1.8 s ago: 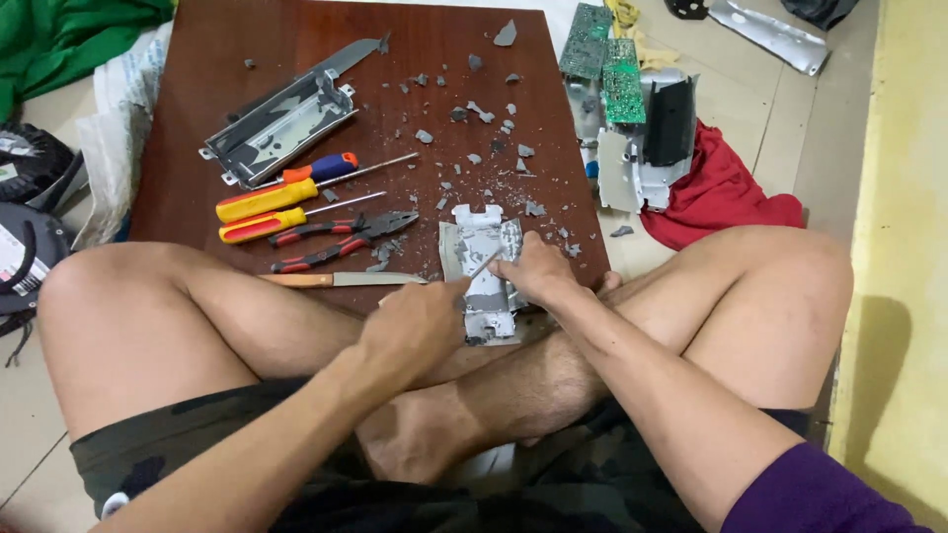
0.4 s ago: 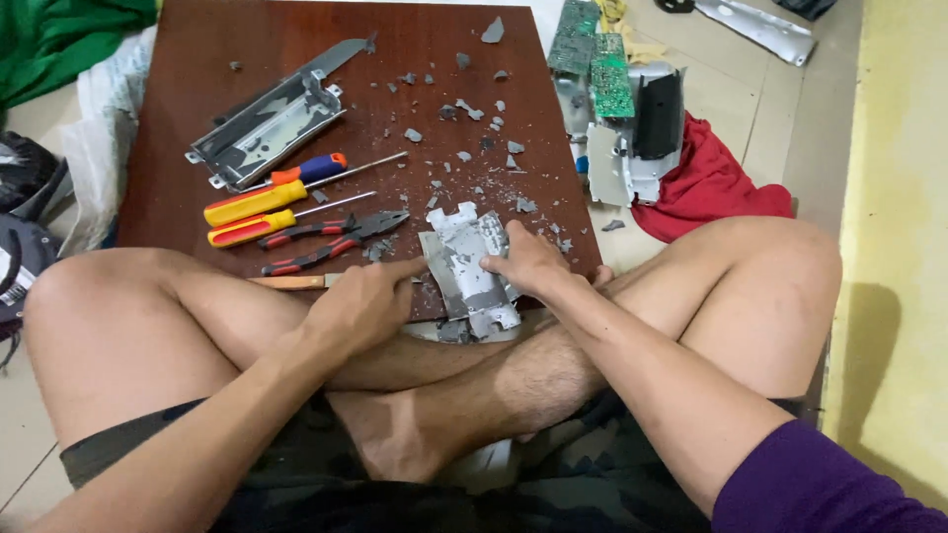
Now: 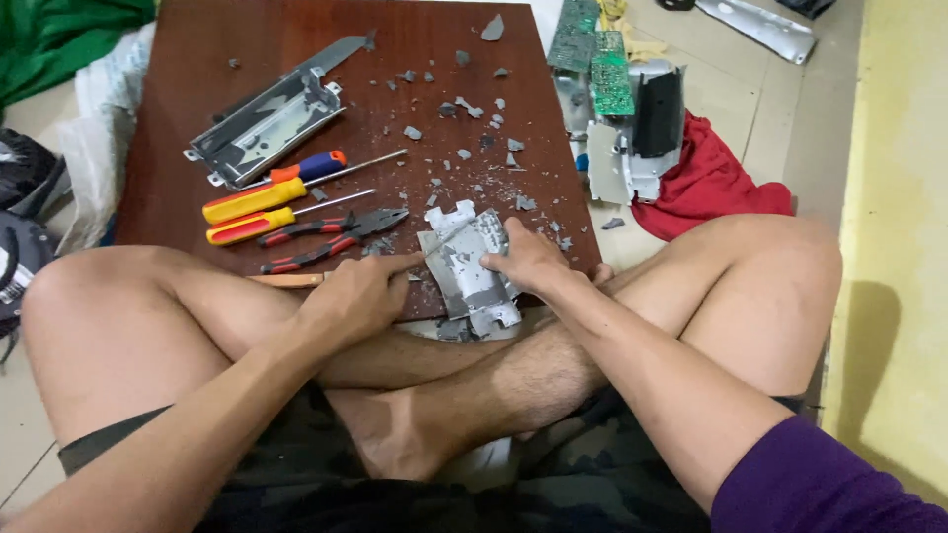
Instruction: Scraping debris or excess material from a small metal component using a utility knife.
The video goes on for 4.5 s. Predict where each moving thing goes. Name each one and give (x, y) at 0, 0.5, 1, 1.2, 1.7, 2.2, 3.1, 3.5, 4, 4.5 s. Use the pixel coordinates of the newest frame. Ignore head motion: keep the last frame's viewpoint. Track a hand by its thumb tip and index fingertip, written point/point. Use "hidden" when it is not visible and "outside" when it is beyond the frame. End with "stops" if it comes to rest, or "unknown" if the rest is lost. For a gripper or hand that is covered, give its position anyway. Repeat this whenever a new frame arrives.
small silver metal housing: (470, 268) (468, 271) (466, 258) (469, 253) (469, 253) (473, 251) stops
blue-handled screwdriver: (430, 258) (433, 267) (471, 276) (479, 279) (488, 282) (494, 273) (495, 271) (493, 262) stops
left hand: (398, 283)/(420, 270) (403, 285)/(425, 280) (450, 317)/(467, 291) (469, 314)/(478, 282) (484, 341)/(485, 296) (506, 336)/(494, 283) (492, 335)/(487, 290) (489, 320)/(485, 279) (498, 292)/(492, 263) (502, 310)/(493, 272)
right hand: (481, 258)/(507, 241) (482, 261)/(503, 241) (487, 264)/(507, 263) (493, 265)/(510, 270) (506, 260)/(519, 260) (502, 261)/(521, 261) (501, 259)/(524, 266) (499, 259)/(520, 264) (520, 248)/(521, 271) (506, 263)/(520, 268)

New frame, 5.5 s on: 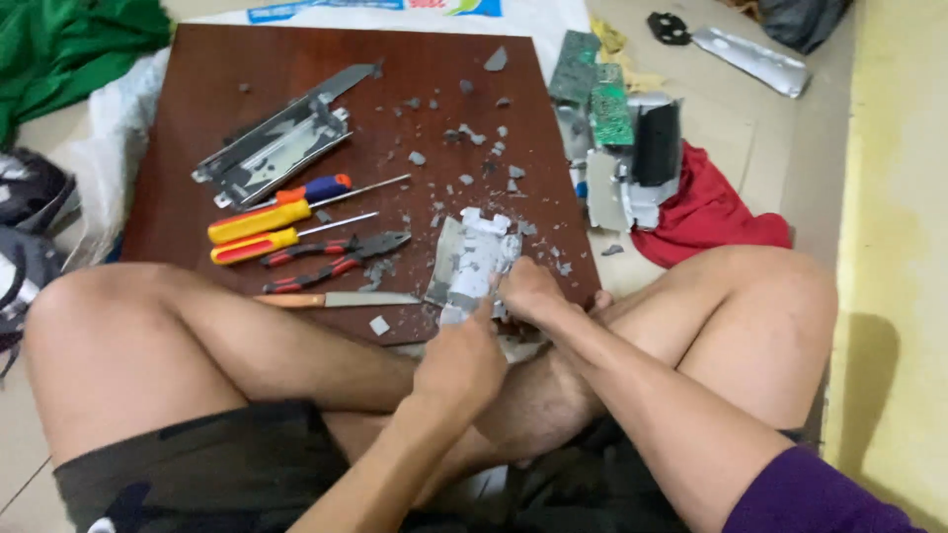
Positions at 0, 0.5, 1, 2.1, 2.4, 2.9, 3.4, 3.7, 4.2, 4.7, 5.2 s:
small silver metal housing: (472, 262) (499, 175) (519, 187) (486, 262) (485, 257) (475, 274) (470, 280) (469, 282) (476, 277) (470, 283) (473, 271)
blue-handled screwdriver: (490, 292) (310, 215) (316, 192) (309, 193) stops
wooden-handled knife: (329, 299) (329, 299) (329, 299) (329, 299) (359, 280) (335, 267) (372, 292) (364, 281) (385, 275) (375, 267) (369, 274)
left hand: (488, 337)/(487, 307) (315, 244)/(308, 227) (313, 235)/(309, 221) (358, 300)/(359, 286) (351, 287)/(348, 278) (414, 249)/(405, 249) (441, 276)/(433, 279) (436, 271)/(423, 277) (439, 275)/(438, 286) (430, 267)/(426, 277) (448, 277)/(431, 280)
right hand: (501, 277)/(517, 284) (539, 194)/(535, 183) (551, 183)/(561, 173) (523, 262)/(535, 253) (520, 254)/(532, 248) (495, 264)/(512, 260) (484, 287)/(505, 273) (481, 292)/(505, 278) (484, 292)/(499, 273) (485, 292)/(501, 275) (485, 279)/(492, 261)

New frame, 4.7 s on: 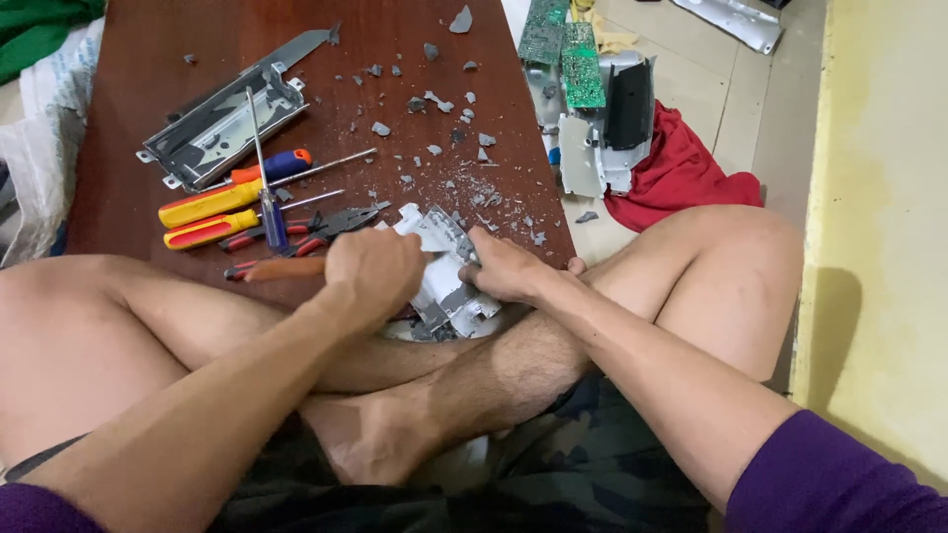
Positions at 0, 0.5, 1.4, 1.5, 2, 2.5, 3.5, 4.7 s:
small silver metal housing: (443, 269) (445, 257) (448, 229) (431, 239) (429, 232) (430, 226) (437, 225) (439, 224)
wooden-handled knife: (317, 266) (308, 276) (186, 279) (188, 286) (215, 272) (269, 257) (276, 262) (293, 269)
left hand: (398, 255)/(396, 266) (418, 265)/(401, 269) (332, 264)/(339, 261) (338, 265)/(334, 266) (355, 265)/(341, 267) (386, 248)/(371, 259) (381, 249)/(366, 256) (402, 261)/(383, 271)
right hand: (458, 279)/(474, 259) (458, 265)/(465, 245) (467, 245)/(471, 241) (482, 244)/(481, 238) (467, 245)/(481, 232) (445, 257)/(471, 231) (446, 254)/(485, 223) (449, 250)/(486, 221)

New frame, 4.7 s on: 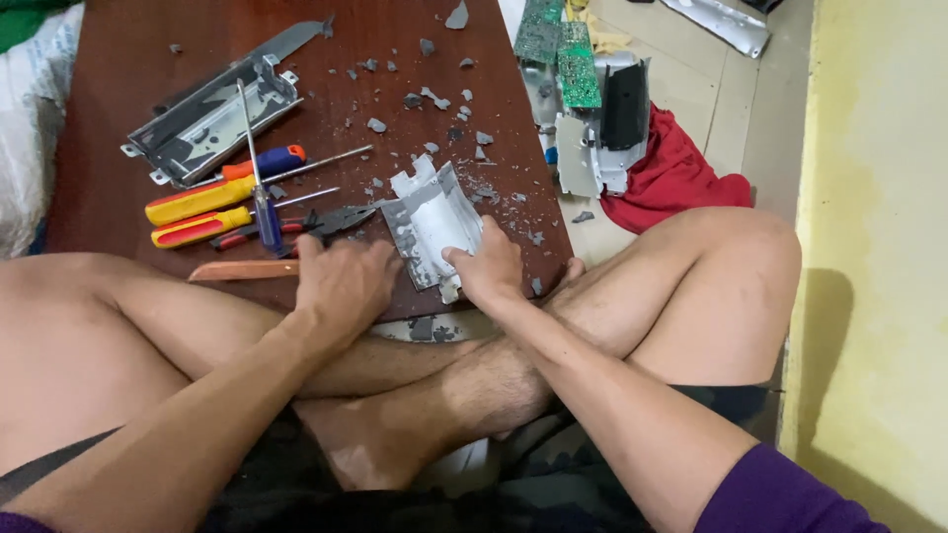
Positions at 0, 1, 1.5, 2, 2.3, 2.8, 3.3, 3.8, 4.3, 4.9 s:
wooden-handled knife: (287, 269) (288, 265) (289, 267) (283, 267) (298, 261) (317, 255) (293, 273) (280, 266) (291, 277) (294, 266)
left hand: (396, 261)/(377, 271) (398, 264)/(375, 281) (392, 261)/(377, 274) (387, 250)/(368, 259) (395, 271)/(381, 281) (419, 292)/(397, 298) (403, 275)/(383, 282) (387, 257)/(367, 266) (400, 275)/(381, 279) (410, 271)/(386, 286)

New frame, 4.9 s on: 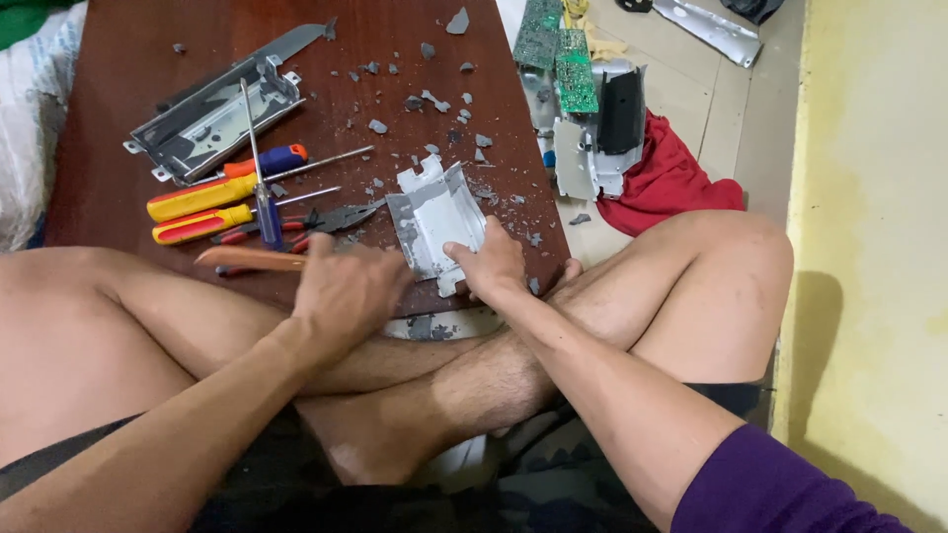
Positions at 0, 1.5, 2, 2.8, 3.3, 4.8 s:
left hand: (409, 267)/(385, 283) (405, 273)/(386, 282) (402, 276)/(386, 283) (422, 281)/(383, 278) (421, 268)/(394, 279) (373, 254)/(368, 264)

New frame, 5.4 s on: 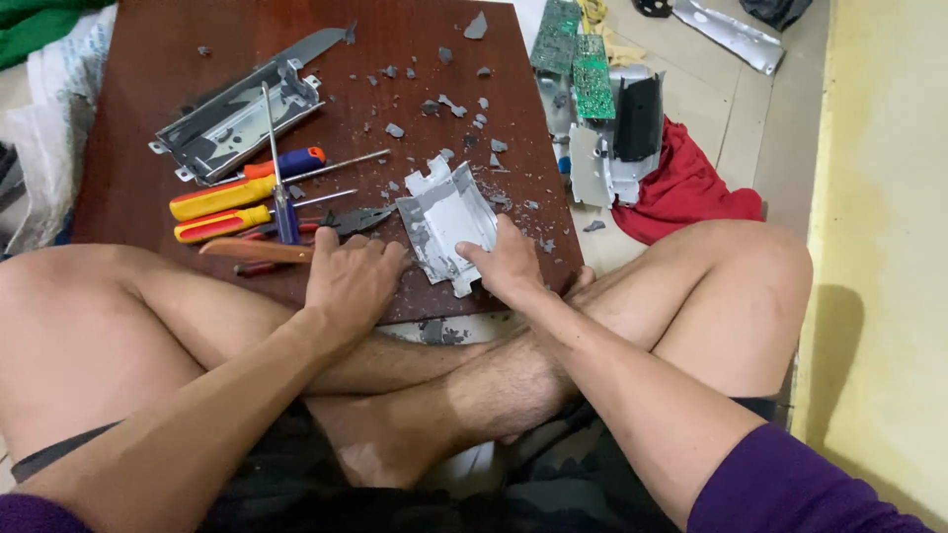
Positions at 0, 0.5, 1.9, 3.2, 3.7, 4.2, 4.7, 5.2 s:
small silver metal housing: (447, 224) (443, 224) (441, 222) (431, 213) (428, 214) (430, 216) (446, 229) (464, 226)
wooden-handled knife: (301, 255) (294, 259) (295, 257) (288, 249) (298, 260) (289, 260) (288, 265) (336, 283)
left hand: (391, 259)/(384, 265) (383, 258)/(381, 266) (390, 260)/(378, 265) (394, 240)/(375, 254) (404, 261)/(384, 272) (394, 244)/(374, 257) (395, 254)/(378, 261) (323, 216)/(293, 193)
right hand: (455, 247)/(492, 228) (456, 245)/(487, 231) (453, 246)/(487, 225) (450, 242)/(474, 221) (446, 244)/(472, 215) (446, 245)/(475, 215) (469, 243)/(491, 229) (470, 251)/(507, 229)

